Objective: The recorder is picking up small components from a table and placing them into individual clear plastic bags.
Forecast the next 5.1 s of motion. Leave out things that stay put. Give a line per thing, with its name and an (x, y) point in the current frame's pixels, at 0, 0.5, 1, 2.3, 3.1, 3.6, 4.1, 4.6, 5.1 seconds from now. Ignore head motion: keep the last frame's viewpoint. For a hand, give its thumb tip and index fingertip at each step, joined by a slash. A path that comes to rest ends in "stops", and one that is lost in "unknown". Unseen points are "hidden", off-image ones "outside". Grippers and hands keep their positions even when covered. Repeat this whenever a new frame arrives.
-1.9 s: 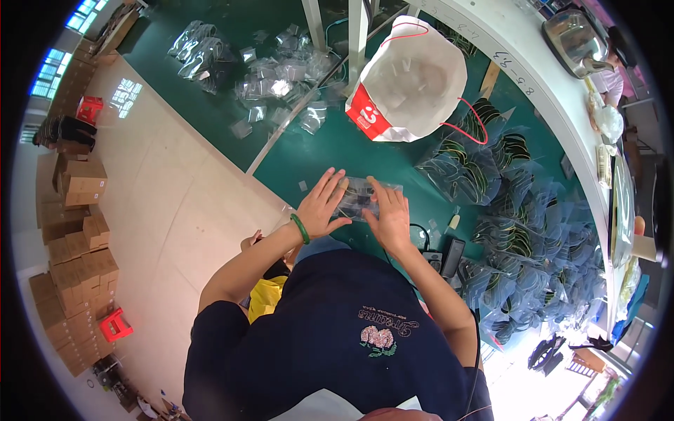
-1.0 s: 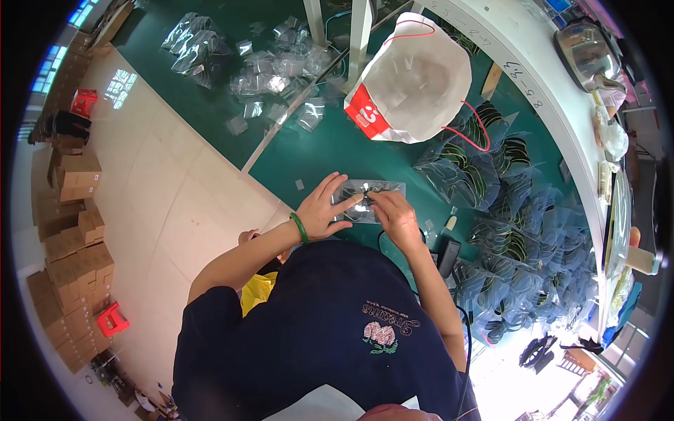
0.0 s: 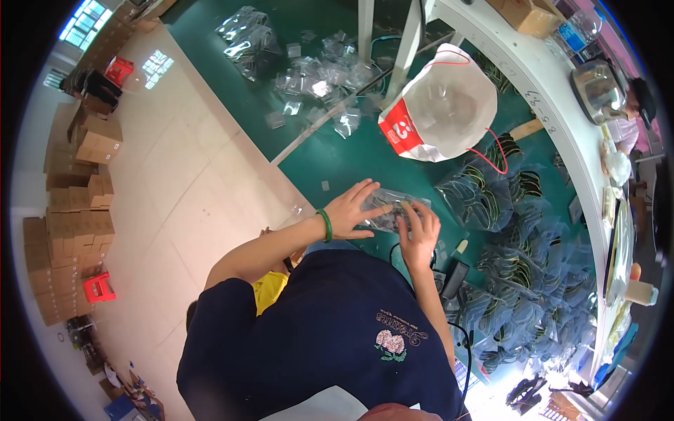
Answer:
clear plastic bag of dark parts: (395, 212) (301, 79) (261, 49) (271, 51) stops
clear bag of black and yellow curved strips: hidden hidden hidden (405, 199) (405, 199) (400, 204) (392, 205) (430, 183) (417, 194)
left hand: (373, 230)/(389, 207) (290, 123)/(285, 89) (255, 66)/(250, 50) (370, 200)/(372, 190) (372, 230)/(380, 221) (398, 191)/(407, 173) (368, 176)/(381, 163) (376, 202)/(400, 181) (399, 206)/(398, 199)
right hand: (402, 221)/(406, 206) (427, 248)/(431, 238) (475, 211)/(491, 196) (385, 211)/(394, 208) (370, 241)/(378, 228) (422, 237)/(430, 225) (428, 231)/(436, 224) (422, 227)/(430, 217) (431, 220)/(436, 211)

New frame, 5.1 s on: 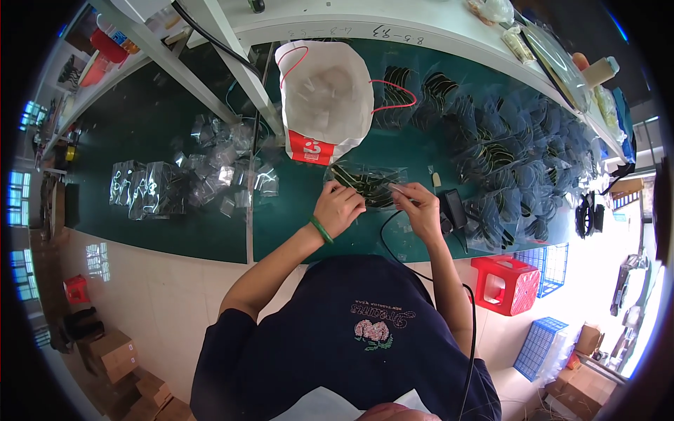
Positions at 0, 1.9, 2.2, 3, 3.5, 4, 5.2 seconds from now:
left hand: (363, 207)/(357, 203) (345, 197)/(346, 189) (344, 209)/(339, 196) (348, 213)/(341, 194) (350, 198)/(354, 188) (348, 197)/(351, 188) (353, 199)/(357, 183)
right hand: (395, 195)/(392, 184) (373, 192)/(367, 184) (363, 192)/(358, 184) (363, 198)/(360, 189) (363, 197)/(365, 193) (378, 203)/(376, 197) (378, 203)/(377, 200)

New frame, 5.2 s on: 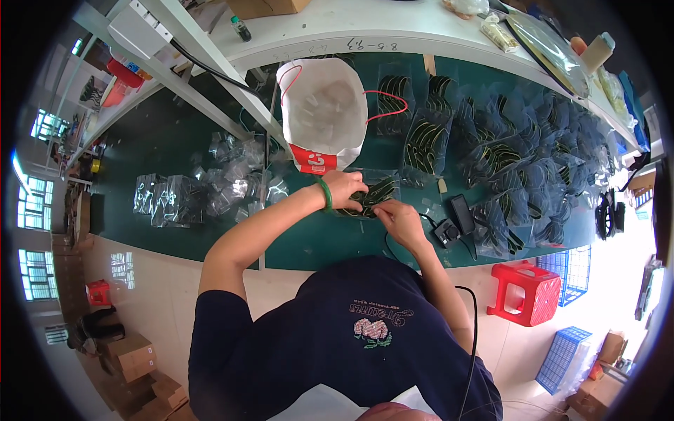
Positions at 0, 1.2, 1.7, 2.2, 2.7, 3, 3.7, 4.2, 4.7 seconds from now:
small clear plastic pouch: hidden hidden hidden hidden hidden (326, 128) (374, 187) (370, 214) (366, 199)
left hand: (356, 209)/(360, 193) (354, 208)/(349, 206) (346, 211)/(344, 206) (320, 135)/(321, 133) (337, 127)/(329, 121) (326, 140)/(323, 132) (359, 203)/(364, 195) (360, 224)/(362, 216) (358, 195)/(354, 196)
right hand: (377, 211)/(377, 208) (378, 215)/(376, 213) (379, 214)/(377, 212) (393, 218)/(389, 208) (411, 212)/(407, 202) (398, 181)/(396, 169) (392, 212)/(390, 191) (379, 232)/(379, 206) (402, 221)/(398, 215)

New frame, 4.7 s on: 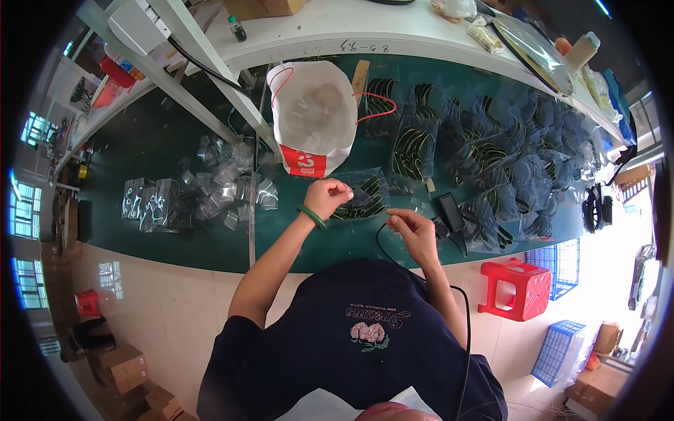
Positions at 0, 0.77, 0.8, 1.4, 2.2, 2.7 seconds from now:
left hand: (349, 194)/(344, 195) (352, 194)/(346, 196) (351, 194)/(346, 196) (359, 208)/(356, 201) (367, 205)/(359, 197) (365, 212)/(359, 197)
right hand: (393, 217)/(389, 212) (394, 213)/(390, 208) (394, 213)/(391, 208) (395, 212)/(393, 206) (396, 209)/(398, 196) (393, 213)/(391, 204)

